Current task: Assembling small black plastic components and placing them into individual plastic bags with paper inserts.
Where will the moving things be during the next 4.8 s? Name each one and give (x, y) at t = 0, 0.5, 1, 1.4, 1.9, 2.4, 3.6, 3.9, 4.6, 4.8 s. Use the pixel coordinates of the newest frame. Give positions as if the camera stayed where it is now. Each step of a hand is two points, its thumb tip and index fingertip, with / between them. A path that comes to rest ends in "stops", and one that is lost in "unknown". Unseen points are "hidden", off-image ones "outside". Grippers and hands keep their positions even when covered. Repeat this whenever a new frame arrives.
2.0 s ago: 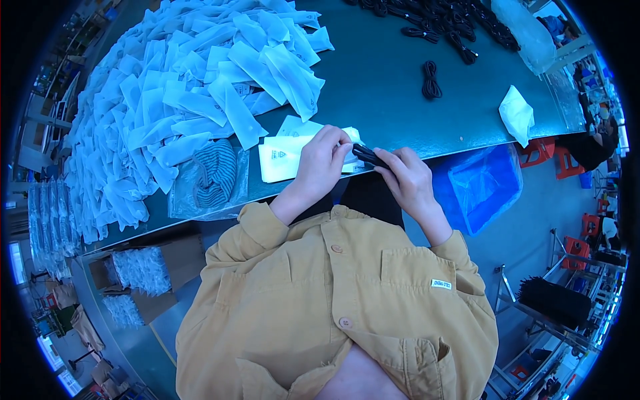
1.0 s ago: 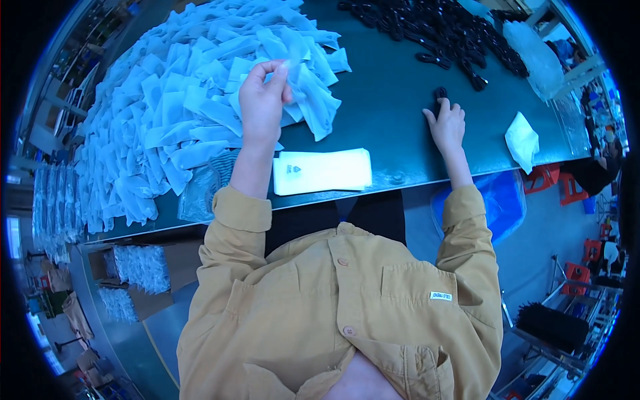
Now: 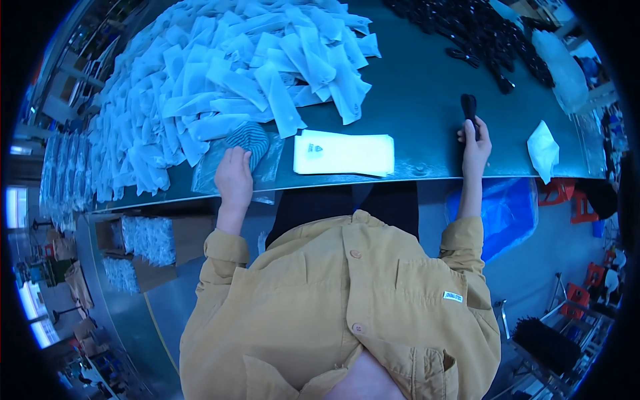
coiled black cable: (469, 114) (465, 114) (462, 114) (417, 151) (410, 173) (410, 98) hidden hidden hidden hidden
translucent plastic bag: hidden hidden (333, 152) (339, 153) (358, 144) (392, 121) hidden hidden hidden hidden
heap of bagged cables: (212, 85) (212, 85) (212, 85) (212, 85) (212, 85) (212, 85) (217, 70) (216, 70) (212, 79) (212, 79)
bunch of coiled black cables: hidden hidden hidden hidden hidden hidden (481, 1) (481, 1) (475, 29) (469, 38)
left hand: (250, 155)/(245, 155) (215, 156)/(212, 148) (380, 157)/(378, 152) (374, 150)/(372, 149) (388, 157)/(387, 155) (392, 92)/(401, 92) (329, 104)/(345, 63) (301, 74)/(304, 40) (287, 80)/(292, 49) (288, 78)/(293, 47)
right hand: (467, 121)/(468, 114) (465, 120)/(467, 111) (462, 122)/(463, 112) (419, 160)/(421, 141) (408, 171)/(405, 164) (412, 126)/(426, 109) (337, 67)/(349, 43) (300, 41)/(315, 27) (465, 25)/(479, 25) (457, 33)/(468, 29)

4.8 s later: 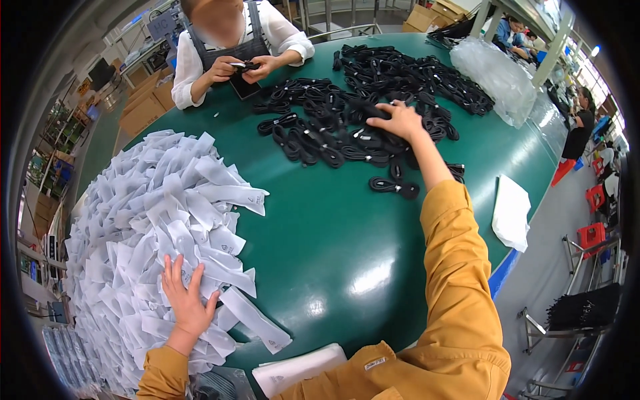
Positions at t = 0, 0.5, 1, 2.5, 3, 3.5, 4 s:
bunch of coiled black cables: (385, 135) (356, 233) (351, 237) stops
coiled black cable: hidden hidden (404, 206) (362, 337) (351, 360) (339, 364) hidden
translucent plastic bag: hidden hidden (297, 370) (293, 358) (293, 353) (318, 367) hidden
left hand: (214, 293)/(200, 266) (214, 288)/(200, 259) (214, 374)/(199, 357) (326, 344)/(321, 344) (327, 357)/(325, 359) (319, 361)/(315, 358) (185, 336)/(176, 325)
right hand: (369, 124)/(380, 105) (351, 188)/(354, 159) (420, 206)/(413, 188) (368, 346)/(363, 330) (369, 361)/(357, 354) (344, 367)/(342, 356) (360, 287)/(361, 275)

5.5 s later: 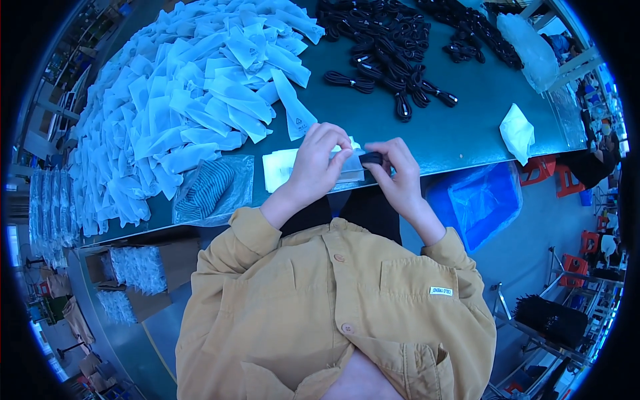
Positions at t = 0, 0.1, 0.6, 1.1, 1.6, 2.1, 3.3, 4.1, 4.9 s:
coiled black cable: (367, 159) (358, 148) hidden hidden hidden hidden hidden hidden hidden
translucent plastic bag: (342, 162) (335, 149) hidden hidden hidden hidden hidden hidden hidden
coiled black cable: (349, 82) (349, 82) (352, 82) (368, 126) (381, 157) (379, 168) hidden hidden hidden
translucent plastic bag: hidden hidden (303, 167) (303, 167) (303, 167) (314, 154) hidden hidden hidden
coiled black cable: (402, 102) (402, 102) (402, 102) (402, 102) (402, 102) (402, 102) (391, 140) (376, 167) hidden
coiled black cable: hidden hidden hidden hidden hidden hidden (335, 104) (335, 104) (358, 98)
left hand: (348, 150)/(344, 148) (343, 142)/(338, 139) (306, 107)/(303, 94) (352, 159)/(344, 157) (346, 154)/(342, 152) (356, 163)/(354, 161) (344, 154)/(340, 151) (349, 159)/(345, 157) (332, 136)/(331, 126)
right hand: (368, 163)/(366, 147) (361, 154)/(363, 134) (360, 99)/(362, 81) (380, 133)/(382, 127) (394, 167)/(395, 160) (378, 171)/(379, 160) (407, 147)/(399, 143) (379, 169)/(371, 162) (349, 110)/(356, 98)

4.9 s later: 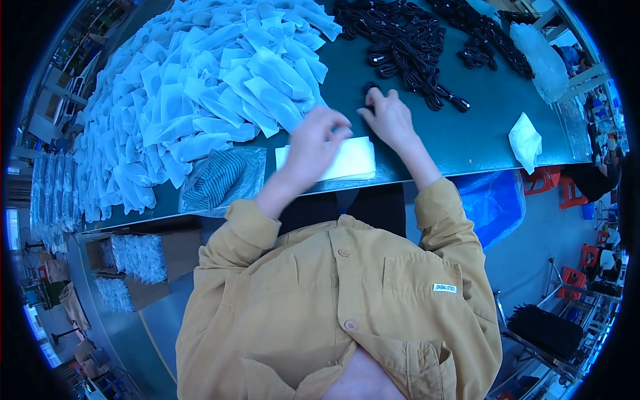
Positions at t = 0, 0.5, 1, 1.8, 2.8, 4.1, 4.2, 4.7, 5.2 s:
coiled black cable: (371, 97) (398, 148) (387, 173) hidden hidden hidden hidden hidden hidden
translucent plastic bag: (332, 160) (315, 162) (338, 158) (341, 144) hidden hidden hidden hidden hidden
coiled black cable: hidden hidden hidden (434, 93) (428, 100) stops
left hand: (345, 133)/(345, 123) (357, 153)/(353, 152) (372, 164)/(368, 162) (344, 111)/(357, 111) (186, 43)/outside (136, 292)/(70, 236) (136, 301)/(69, 258) (152, 363)/(101, 369) unknown
right hand: (361, 109)/(369, 97) (400, 156)/(402, 140) (386, 170)/(385, 164) (361, 151)/(358, 140) (422, 107)/(432, 103) stops

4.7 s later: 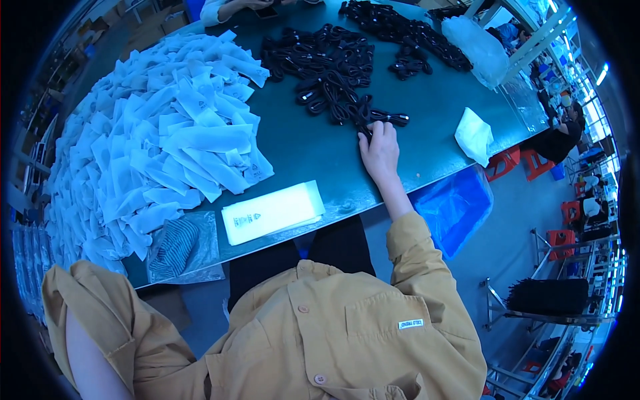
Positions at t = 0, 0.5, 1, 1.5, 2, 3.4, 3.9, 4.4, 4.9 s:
coiled black cable: (364, 127) (368, 129) (349, 147) (339, 171) (334, 166) (325, 205) (329, 202) hidden hidden
translucent plastic bag: (272, 212) (272, 212) (272, 212) (272, 212) (272, 212) (270, 210) (269, 193) (238, 150) hidden
right hand: (364, 134)/(373, 129) (364, 133)/(374, 125) (357, 158)/(364, 151) (351, 181)/(354, 173) (346, 175)/(348, 162) (345, 215)/(340, 197) (331, 207)/(331, 195) (339, 153)/(340, 140) (370, 135)/(375, 127)

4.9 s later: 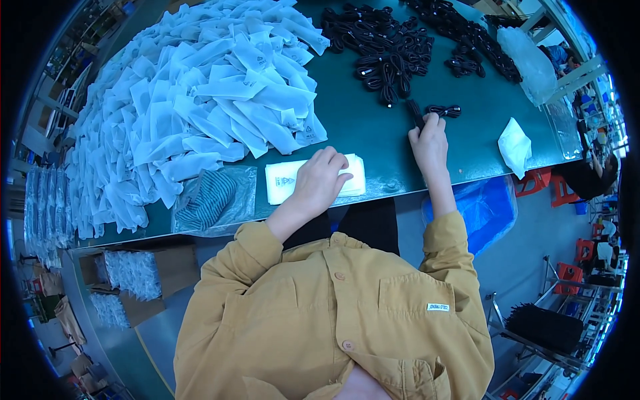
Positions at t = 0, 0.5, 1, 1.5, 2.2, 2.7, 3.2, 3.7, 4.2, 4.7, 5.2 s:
coiled black cable: (417, 117) (385, 168) (371, 188) (345, 159) hidden hidden hidden hidden hidden hidden hidden
translucent plastic bag: (303, 179) (311, 179) (314, 157) (341, 162) hidden hidden hidden hidden hidden hidden hidden
coiled black cable: (443, 111) (443, 111) (443, 111) (443, 111) (440, 118) (395, 164) (380, 179) (378, 188) hidden hidden hidden
translucent plastic bag: hidden hidden hidden hidden (302, 179) (308, 179) (311, 178) (314, 156) (275, 94) hidden hidden
left hand: (346, 174)/(342, 168) (342, 168)/(340, 167) (352, 179)/(350, 178) (331, 144)/(330, 144) (350, 171)/(346, 167) (344, 169)/(341, 167) (338, 166)/(338, 166) (350, 170)/(347, 168) (253, 60)/(261, 61) (277, 71)/(274, 58) (316, 106)/(318, 96)
right hand: (418, 123)/(424, 117) (400, 175)/(401, 161) (376, 188)/(373, 179) (358, 176)/(360, 159) (428, 123)/(439, 123) (421, 177)/(415, 178) (405, 188)/(396, 191) (390, 198)/(387, 192) (383, 109)/(385, 90) (387, 108)/(396, 99) (330, 122)/(331, 101)

